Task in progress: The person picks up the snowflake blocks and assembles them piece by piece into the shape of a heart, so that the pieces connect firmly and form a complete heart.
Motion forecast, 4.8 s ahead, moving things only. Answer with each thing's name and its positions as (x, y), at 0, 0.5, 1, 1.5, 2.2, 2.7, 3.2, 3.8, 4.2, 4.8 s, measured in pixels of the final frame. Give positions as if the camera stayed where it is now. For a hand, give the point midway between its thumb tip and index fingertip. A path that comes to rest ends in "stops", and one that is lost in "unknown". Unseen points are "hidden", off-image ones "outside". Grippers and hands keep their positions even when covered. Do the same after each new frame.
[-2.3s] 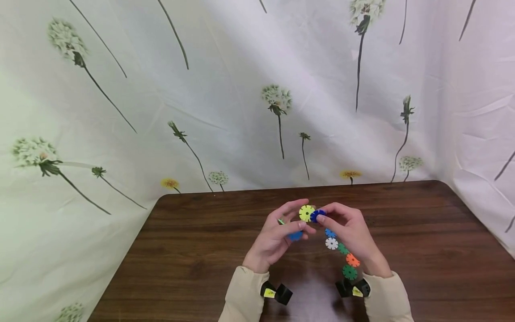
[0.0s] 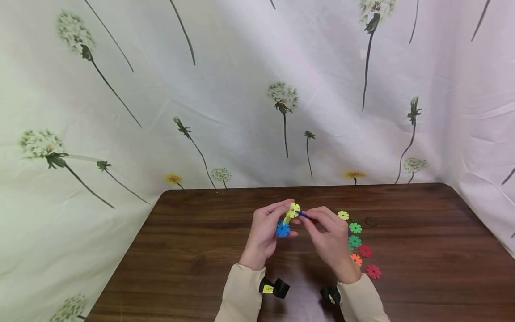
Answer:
dark blue snowflake block: (303, 215) (310, 210) (306, 206) (302, 205) stops
red snowflake block: (373, 271) (373, 271) (373, 271) (373, 271) (373, 270) (375, 271) (376, 268) (381, 238) (373, 228) (350, 213)
right hand: (291, 218) (297, 213) (321, 204) (367, 240) (364, 271) (366, 271) (368, 264) (370, 236) (362, 226) (340, 211)

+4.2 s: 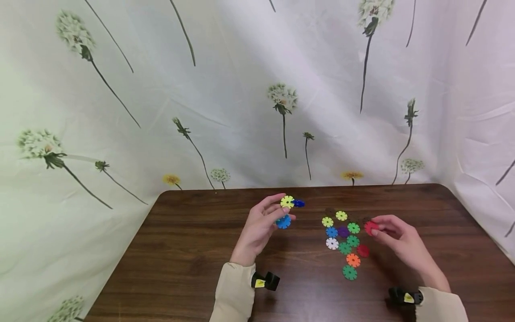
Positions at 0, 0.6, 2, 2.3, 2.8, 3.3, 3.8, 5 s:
red snowflake block: (371, 228) (348, 213) (317, 209) (315, 209) (313, 210) (315, 209) (313, 209) (305, 206)
left hand: (277, 201) (277, 201) (281, 204) (283, 205) (286, 204) (287, 205) (283, 201) (276, 199)
right hand: (360, 227) (338, 212) (307, 209) (305, 210) (303, 209) (304, 208) (303, 208) (356, 216)

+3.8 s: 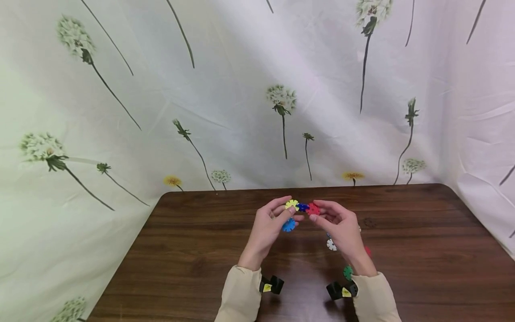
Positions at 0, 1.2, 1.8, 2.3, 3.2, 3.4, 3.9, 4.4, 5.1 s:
snowflake block chain (green, blue and yellow pieces): (291, 215) (283, 211) stops
dark blue snowflake block: (303, 207) (295, 205) stops
red snowflake block: (313, 210) (305, 207) stops
red snowflake block: (367, 252) (367, 252) (367, 252) (364, 251) (368, 251) (370, 249) (378, 230) (352, 217) (316, 214)
left hand: (283, 202) (276, 200) stops
right hand: (303, 209) (357, 217) (357, 246) (353, 252) (359, 251) (360, 249) (368, 228) (342, 215) (306, 216)

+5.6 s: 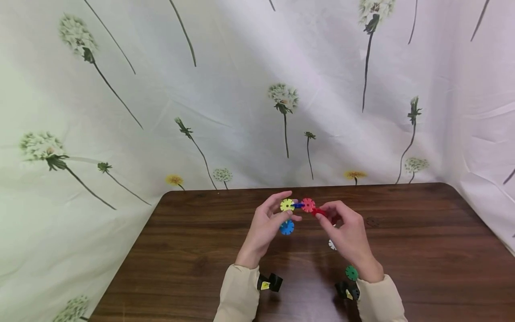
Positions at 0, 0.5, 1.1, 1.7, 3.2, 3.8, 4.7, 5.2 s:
snowflake block chain (green, blue and yellow pieces): (287, 214) (287, 225) (289, 226) (293, 226) (288, 226) stops
red snowflake block: (308, 205) (303, 209) (305, 210) (306, 209) (298, 208) stops
red snowflake block: (319, 212) (315, 214) (316, 213) (318, 211) (310, 210) stops
left hand: (281, 202) (289, 209) (292, 209) (295, 207) (286, 203) stops
right hand: (308, 214) (303, 217) (303, 216) (304, 214) (341, 205) (351, 231) (345, 241) (347, 243)

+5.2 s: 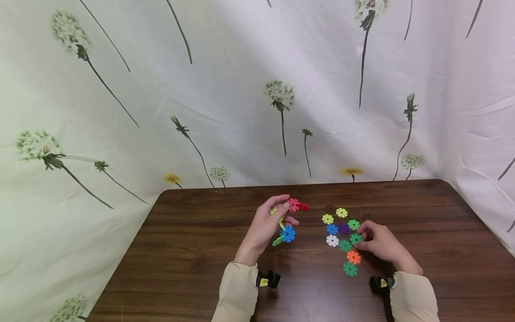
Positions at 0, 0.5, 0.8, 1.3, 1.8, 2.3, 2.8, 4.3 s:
green snowflake block: (356, 239) (359, 234) (364, 225) (351, 216) (345, 210) (328, 206) (321, 208) (315, 209)
right hand: (344, 239) (348, 231) (353, 222) (343, 213) (336, 208) (320, 208) (314, 209) (307, 209)

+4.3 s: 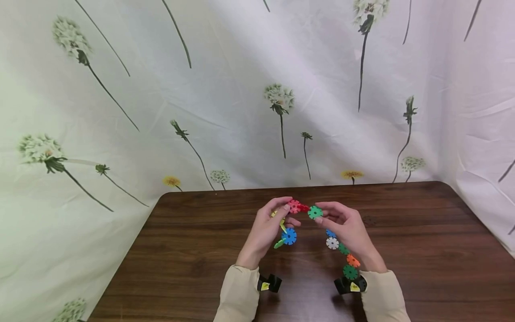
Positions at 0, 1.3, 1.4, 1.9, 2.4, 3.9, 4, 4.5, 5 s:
green snowflake block: (315, 213) (311, 212) (310, 213) (312, 212) (314, 210) (307, 205) stops
right hand: (307, 213) (303, 212) (302, 213) (303, 212) (306, 209) (361, 204) (366, 205) (358, 217) (359, 219)

